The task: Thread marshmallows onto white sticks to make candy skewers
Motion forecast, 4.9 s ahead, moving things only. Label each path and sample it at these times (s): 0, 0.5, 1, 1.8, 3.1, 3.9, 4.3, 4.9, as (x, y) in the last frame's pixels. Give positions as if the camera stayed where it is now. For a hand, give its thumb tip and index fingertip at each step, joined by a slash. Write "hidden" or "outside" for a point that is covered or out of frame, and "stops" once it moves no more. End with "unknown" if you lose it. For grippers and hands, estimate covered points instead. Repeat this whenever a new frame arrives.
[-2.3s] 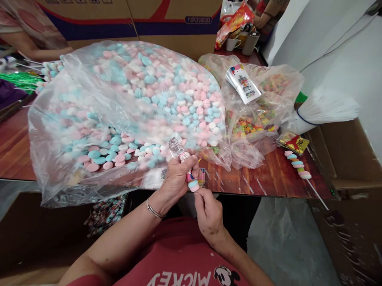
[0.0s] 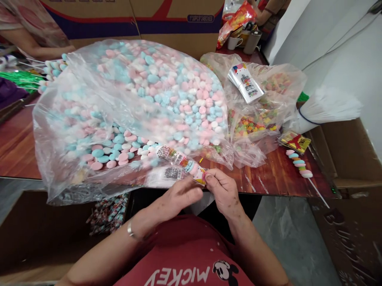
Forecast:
marshmallow skewer on white stick: (191, 168) (174, 202) (170, 212) (159, 185) (167, 178) (166, 178) (166, 178) (177, 187)
printed clear candy wrapper: (181, 160) (172, 203) (168, 213) (158, 188) (166, 181) (165, 181) (165, 181) (176, 190)
single gold twist tie: (202, 160) (202, 160) (202, 160) hidden hidden (210, 158) (213, 161) (213, 161)
right hand: (207, 175)/(202, 182) (199, 194)/(202, 201) (198, 199)/(186, 194) (203, 162)/(202, 164) (199, 162)/(199, 159) (212, 162)/(215, 164) (220, 167)/(221, 170) (215, 165)/(219, 167)

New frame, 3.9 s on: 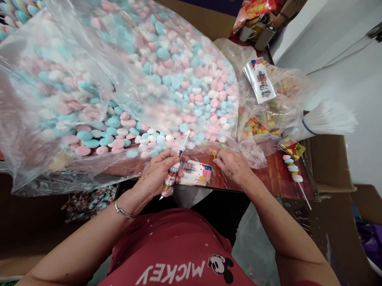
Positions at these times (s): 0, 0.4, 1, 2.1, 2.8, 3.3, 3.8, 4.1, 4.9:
marshmallow skewer on white stick: (172, 174) (172, 174) (186, 185) (195, 199) (191, 203) (191, 212) (192, 217) (194, 217) (195, 206)
printed clear candy wrapper: (171, 177) (171, 177) (184, 188) (194, 202) (188, 204) (188, 213) (190, 217) (192, 218) (192, 206)
single gold twist tie: (215, 155) (218, 158) (219, 159) (211, 185) hidden hidden hidden hidden hidden
left hand: (183, 158)/(177, 162) (184, 158)/(177, 162) (199, 169)/(194, 173) (211, 183)/(204, 183) (214, 199)/(211, 199) (212, 218)/(212, 216) (212, 222)/(216, 219) (215, 222)/(216, 219) (209, 204)/(211, 204)
right hand: (217, 159)/(218, 161) (223, 166)/(223, 168) (219, 163)/(222, 165) (214, 192)/(218, 197) (208, 195)/(207, 193) (214, 211)/(208, 206) (215, 213)/(213, 210) (215, 212)/(214, 211) (212, 194)/(209, 194)

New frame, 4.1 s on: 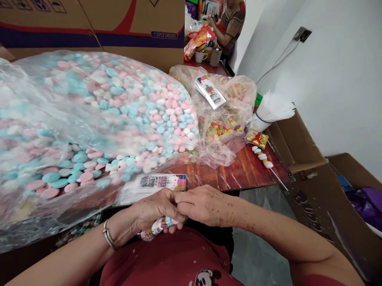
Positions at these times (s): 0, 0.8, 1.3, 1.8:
marshmallow skewer on white stick: (161, 226) (164, 215) (179, 183) (171, 169)
printed clear candy wrapper: (158, 227) (161, 216) hidden hidden
left hand: (183, 224)/(184, 222) (179, 209)/(180, 209) (173, 181)/(180, 181) (178, 173)/(179, 171)
right hand: (181, 215)/(184, 215) (181, 198)/(180, 200) (180, 179)/(181, 183) (183, 169)/(182, 178)

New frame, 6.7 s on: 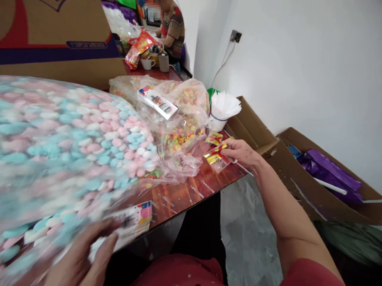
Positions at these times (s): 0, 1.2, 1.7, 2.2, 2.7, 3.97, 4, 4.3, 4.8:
packet of gold twist ties: (217, 158) (144, 207) (138, 206) (140, 204) (134, 206) (143, 226) (143, 227) (142, 229) (134, 215)
left hand: (114, 235)/(112, 224) (140, 204)/(144, 197) (114, 201)/(138, 197) (138, 217)/(145, 200) (140, 208)/(140, 197) (146, 230)/(149, 214) (146, 231)/(149, 215) (142, 216)/(148, 209) (132, 204)/(138, 200)
right hand: (219, 153)/(220, 152) (153, 190)/(162, 196) (160, 195)/(152, 198) (165, 212)/(150, 219) (155, 214)/(150, 206) (160, 201)/(146, 202) (158, 203)/(144, 204) (157, 204)/(146, 206) (155, 211)/(147, 205)

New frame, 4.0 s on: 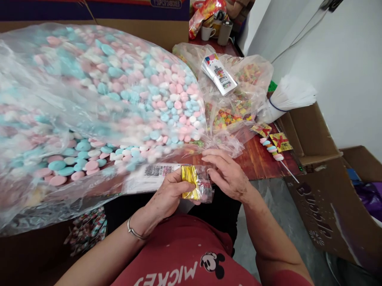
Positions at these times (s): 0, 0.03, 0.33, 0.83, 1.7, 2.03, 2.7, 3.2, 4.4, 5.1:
packet of gold twist ties: (196, 183) (196, 183) (193, 185) (186, 171) (189, 170) (192, 189) (190, 175) (191, 176) (202, 182) (204, 180)
left hand: (200, 186)/(200, 175) (199, 187)/(200, 176) (197, 174)/(199, 172) (187, 162)/(188, 162) (190, 173)/(185, 164) (193, 177)/(193, 182) (180, 162)/(181, 172) (179, 162)/(179, 172) (193, 170)/(193, 175) (197, 177)/(199, 181)
right hand: (212, 168)/(202, 164) (210, 169)/(200, 165) (207, 170)/(198, 168) (204, 175)/(198, 169) (207, 173)/(207, 179) (205, 177)/(204, 185) (223, 161)/(218, 160) (211, 167)/(214, 159) (201, 182)/(196, 176) (208, 176)/(204, 178)

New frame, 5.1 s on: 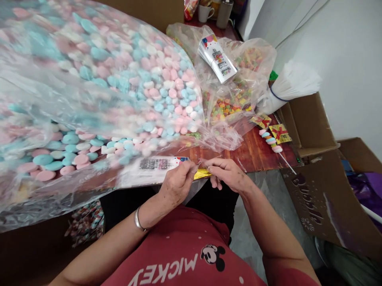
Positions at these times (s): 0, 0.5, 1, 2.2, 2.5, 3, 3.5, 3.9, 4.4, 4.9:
packet of gold twist ties: (202, 172) (199, 172) (202, 164) (198, 151) (200, 153) (203, 155) (202, 155) (208, 157) (208, 158) (208, 155)
left hand: (194, 170)/(196, 174) (193, 166)/(194, 166) (194, 160)/(194, 163) (208, 181)/(205, 167) (209, 184)/(206, 169) (207, 187)/(208, 172) (198, 172)/(199, 160) (203, 168)/(207, 153) (201, 168)/(204, 150) (204, 164)/(207, 156)
right hand: (206, 168)/(202, 171) (202, 176)/(207, 179) (209, 158)/(206, 160) (200, 150)/(196, 141) (209, 146)/(202, 143) (215, 143)/(207, 142) (212, 145)/(212, 149) (213, 149)/(210, 145) (208, 152)/(206, 152) (209, 152)/(206, 148)

